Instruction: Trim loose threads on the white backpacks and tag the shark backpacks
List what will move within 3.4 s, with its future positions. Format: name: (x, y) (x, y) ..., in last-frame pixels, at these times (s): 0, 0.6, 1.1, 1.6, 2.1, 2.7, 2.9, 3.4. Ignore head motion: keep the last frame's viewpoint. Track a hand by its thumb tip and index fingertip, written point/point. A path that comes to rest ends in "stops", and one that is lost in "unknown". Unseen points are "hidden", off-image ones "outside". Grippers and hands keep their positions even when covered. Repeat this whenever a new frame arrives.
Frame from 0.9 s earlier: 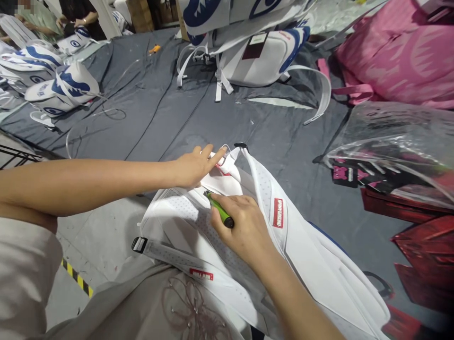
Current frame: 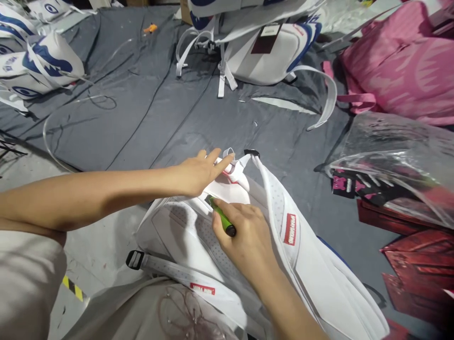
white shark backpack: (252, 257) (243, 256) (242, 254) (240, 254) (217, 242) (222, 237) (225, 232) (224, 239)
green thread trimmer pen: (222, 217) (215, 210) (214, 212) (217, 210) (212, 207) (289, 199) (316, 197) (386, 189)
right hand: (213, 211)/(208, 200) (209, 211)/(200, 198) (210, 211)/(201, 199) (211, 211)/(203, 201) (207, 207)/(203, 205) (357, 184)/(363, 186) (339, 184)/(365, 185) (370, 186)/(360, 187)

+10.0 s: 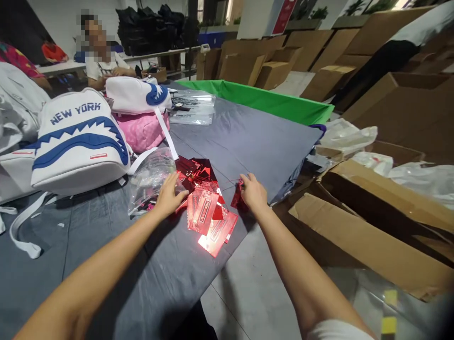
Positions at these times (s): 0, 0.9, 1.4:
green thread trimmer pen: hidden (230, 183) (215, 181)
bunch of shiny red tags: (206, 206) (214, 205) (213, 232)
left hand: (186, 192)/(179, 174) (198, 180)/(202, 180) (201, 187)/(201, 189)
right hand: (244, 188)/(238, 177) (224, 183)/(221, 186) (201, 183)/(205, 188)

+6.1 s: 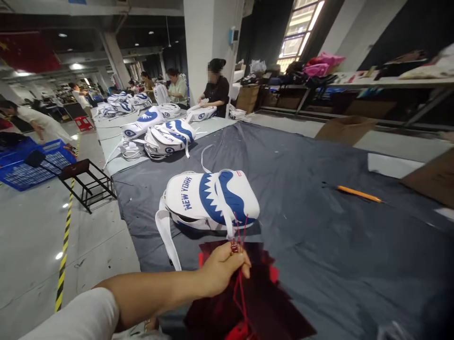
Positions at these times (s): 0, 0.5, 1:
bunch of shiny red tags: (245, 297) (285, 293) (303, 323)
left hand: (246, 251)/(247, 264) (300, 279)/(293, 277) outside

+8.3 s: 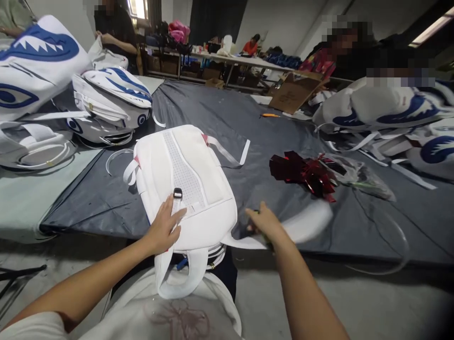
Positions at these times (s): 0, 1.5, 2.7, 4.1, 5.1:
green thread trimmer pen: (253, 227) hidden (236, 194) (230, 189) (228, 185)
white shark backpack: (184, 189) (192, 200) (182, 195) (177, 192) (178, 192)
left hand: (178, 226)/(187, 209) (227, 179)/(214, 175) (207, 188)/(204, 188) stops
right hand: (246, 208)/(255, 201) (227, 244)/(221, 234) (230, 187)/(241, 176) (216, 181)/(217, 187) (214, 180)/(215, 186)

